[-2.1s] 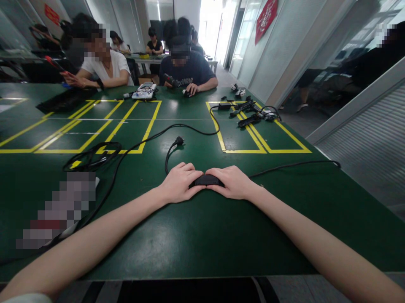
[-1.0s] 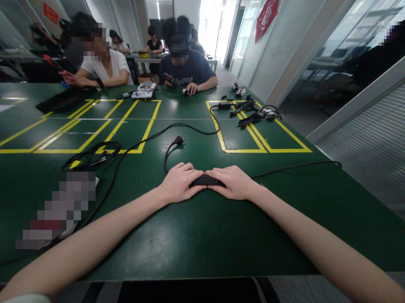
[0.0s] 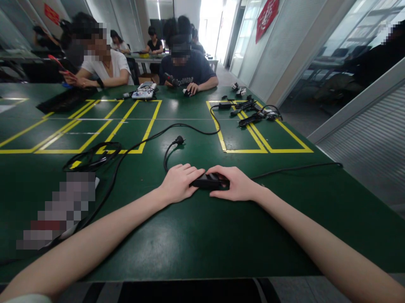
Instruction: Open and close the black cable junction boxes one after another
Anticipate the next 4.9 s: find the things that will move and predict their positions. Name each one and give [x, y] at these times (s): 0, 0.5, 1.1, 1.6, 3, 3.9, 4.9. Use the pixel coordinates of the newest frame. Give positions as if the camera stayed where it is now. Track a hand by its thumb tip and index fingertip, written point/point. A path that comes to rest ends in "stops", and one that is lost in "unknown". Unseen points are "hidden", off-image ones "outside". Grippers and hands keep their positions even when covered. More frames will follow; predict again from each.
black junction box base: [209, 184] [222, 168] [301, 130] [281, 148] [278, 148] [277, 147] [245, 155]
black junction box lid: [209, 180] [221, 164] [300, 126] [280, 144] [290, 145] hidden hidden
circuit board with black power cable: hidden hidden hidden hidden [281, 146] [283, 146] [250, 152]
left hand: [199, 183]/[204, 172] [200, 178]/[208, 162] [203, 182]/[204, 182] stops
right hand: [209, 193]/[206, 178] [221, 171]/[225, 166] [293, 131]/[304, 136] [276, 150]/[281, 146] [288, 146]/[295, 141] [275, 148]/[279, 147] unknown

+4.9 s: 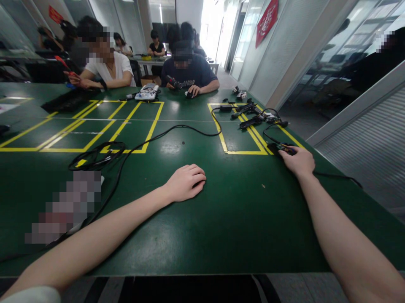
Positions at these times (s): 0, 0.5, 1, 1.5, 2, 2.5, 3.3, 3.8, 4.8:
black junction box base: [244, 156] [228, 160] [212, 191] [208, 181] stops
black junction box lid: hidden [231, 150] [219, 154] [203, 159] stops
circuit board with black power cable: [250, 154] [234, 157] [211, 178] [211, 176] [210, 176] [210, 174] [206, 172] [205, 170] [205, 168]
left hand: [205, 182]/[206, 184] [205, 181]/[208, 178] [207, 186]/[211, 170] [205, 181]/[208, 173] [204, 179]/[206, 172] [203, 178]/[205, 170] [198, 172]/[199, 169] [198, 172]/[197, 170] [195, 167]/[196, 166]

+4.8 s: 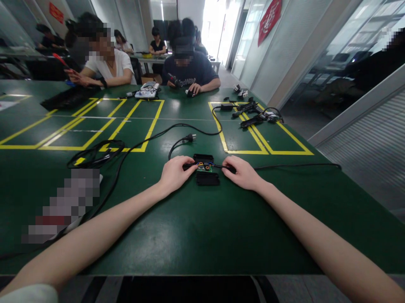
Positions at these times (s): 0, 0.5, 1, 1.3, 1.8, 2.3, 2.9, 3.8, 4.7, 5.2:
black junction box lid: [203, 158] [203, 158] [203, 158] [203, 158] [203, 158] [203, 158] [203, 158] [203, 158] [203, 158] [207, 167]
circuit board with black power cable: [204, 167] [207, 171] [207, 176] [207, 178] [208, 180] stops
left hand: [195, 166]/[195, 165] [184, 162]/[187, 168] [184, 159]/[183, 168] [187, 160]/[182, 171] [192, 168]/[185, 175] [196, 170]/[188, 180] [196, 168]/[189, 179] [199, 170]/[189, 180] [197, 169]/[190, 178] [198, 169]/[200, 169]
right hand: [224, 169]/[227, 171] [228, 166]/[227, 171] [226, 166]/[234, 175] [223, 168]/[234, 177] [221, 171]/[233, 178] [221, 176]/[230, 181] [219, 175]/[230, 181] [221, 175]/[231, 181] [219, 171]/[229, 177] [217, 166]/[213, 164]

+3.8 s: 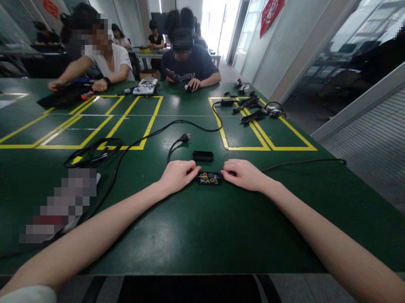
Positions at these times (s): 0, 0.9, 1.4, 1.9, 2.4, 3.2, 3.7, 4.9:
black junction box lid: [203, 156] [203, 156] [207, 164] [207, 166] [210, 167] [210, 169] [211, 175] [210, 176]
left hand: [199, 167]/[189, 177] [197, 166]/[190, 176] [197, 167]/[200, 166] [197, 165]/[200, 160] [199, 167]/[202, 161] [198, 175]/[204, 168] [201, 184]/[201, 177] [207, 184]/[203, 178]
right hand: [221, 173]/[231, 178] [219, 168]/[229, 174] [217, 163]/[213, 161] [215, 165]/[214, 161] [219, 170]/[216, 166] [220, 174]/[218, 170] [219, 188]/[211, 174] [213, 184]/[207, 176]

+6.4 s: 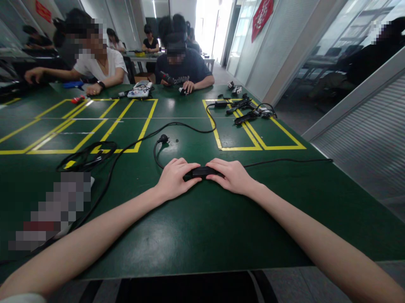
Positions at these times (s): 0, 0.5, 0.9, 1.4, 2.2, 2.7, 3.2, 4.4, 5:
black junction box base: [202, 174] [202, 175] [201, 174] [210, 179] [206, 171] [288, 125] [282, 133] hidden hidden
black junction box lid: [202, 171] [202, 172] [202, 171] [211, 175] [208, 168] [288, 122] [282, 131] hidden hidden
left hand: [201, 178]/[200, 166] [202, 180]/[201, 168] [202, 179]/[202, 165] [197, 180]/[210, 174] [200, 177]/[204, 160] [199, 182]/[203, 180] stops
right hand: [206, 177]/[203, 169] [207, 177]/[200, 170] [207, 176]/[200, 169] [209, 174]/[200, 175] [209, 174]/[205, 165] [285, 124]/[288, 128] [273, 135]/[283, 133] unknown

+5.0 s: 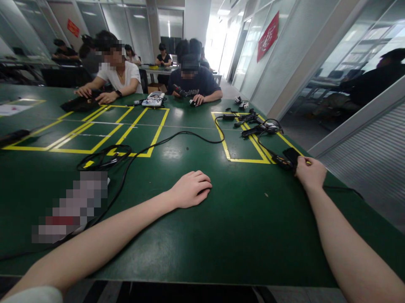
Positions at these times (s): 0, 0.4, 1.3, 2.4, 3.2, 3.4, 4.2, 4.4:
black junction box base: hidden [284, 161] [284, 161] [284, 161] [273, 159] [270, 159] [209, 205] [210, 202]
black junction box lid: hidden [287, 157] hidden hidden hidden hidden hidden [204, 172]
circuit board with black power cable: [283, 162] [283, 162] [290, 158] [286, 158] [282, 159] [280, 159] [212, 192] [217, 182]
left hand: [209, 191]/[212, 190] [209, 191]/[212, 190] [210, 191]/[211, 190] [210, 191]/[212, 190] [210, 191]/[212, 190] [210, 190]/[211, 190] [214, 198]/[213, 186] [216, 197]/[216, 176]

